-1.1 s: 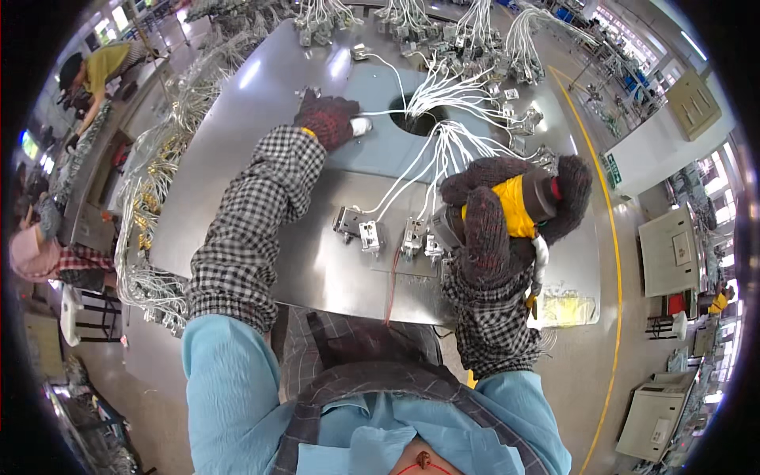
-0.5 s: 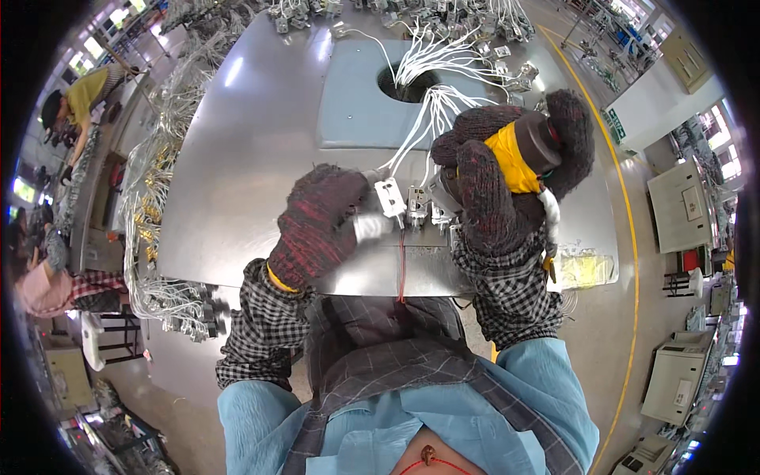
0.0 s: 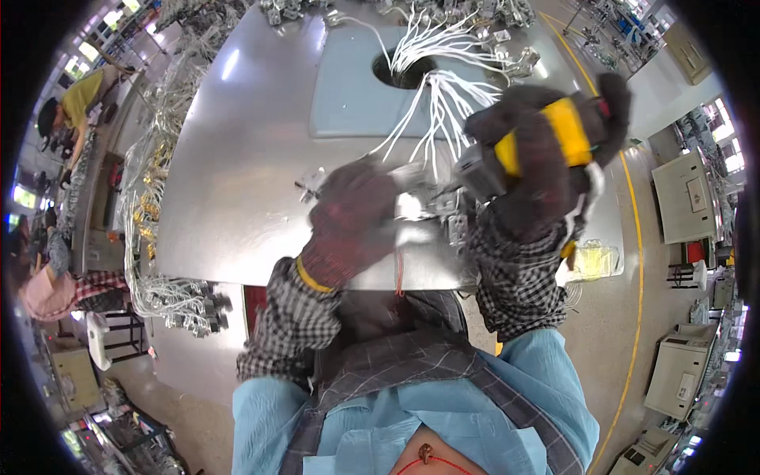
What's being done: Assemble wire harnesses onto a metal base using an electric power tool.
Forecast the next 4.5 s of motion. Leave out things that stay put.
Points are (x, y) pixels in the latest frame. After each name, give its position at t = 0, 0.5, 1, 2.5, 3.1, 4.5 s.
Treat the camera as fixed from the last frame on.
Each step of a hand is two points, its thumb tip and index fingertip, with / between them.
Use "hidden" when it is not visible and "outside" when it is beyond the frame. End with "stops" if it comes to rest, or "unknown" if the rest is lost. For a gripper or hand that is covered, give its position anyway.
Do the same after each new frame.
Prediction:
yellow-taped electric screwdriver: (534, 145) (553, 145) (530, 145) (537, 144) (507, 145) (534, 140)
metal component with white wire: (407, 190) (408, 201) (416, 192) (440, 210) (440, 210) hidden
metal component with white wire: (311, 184) (311, 184) (311, 184) (311, 184) (331, 183) (411, 190)
left hand: (434, 232)/(426, 171) (425, 242)/(418, 172) (428, 223)/(411, 176) (426, 223)/(412, 163) (353, 199)/(332, 140) (426, 220)/(407, 170)
right hand: (529, 120)/(610, 76) (567, 121)/(629, 90) (530, 137)/(611, 85) (519, 133)/(582, 75) (502, 138)/(463, 95) (533, 121)/(598, 73)

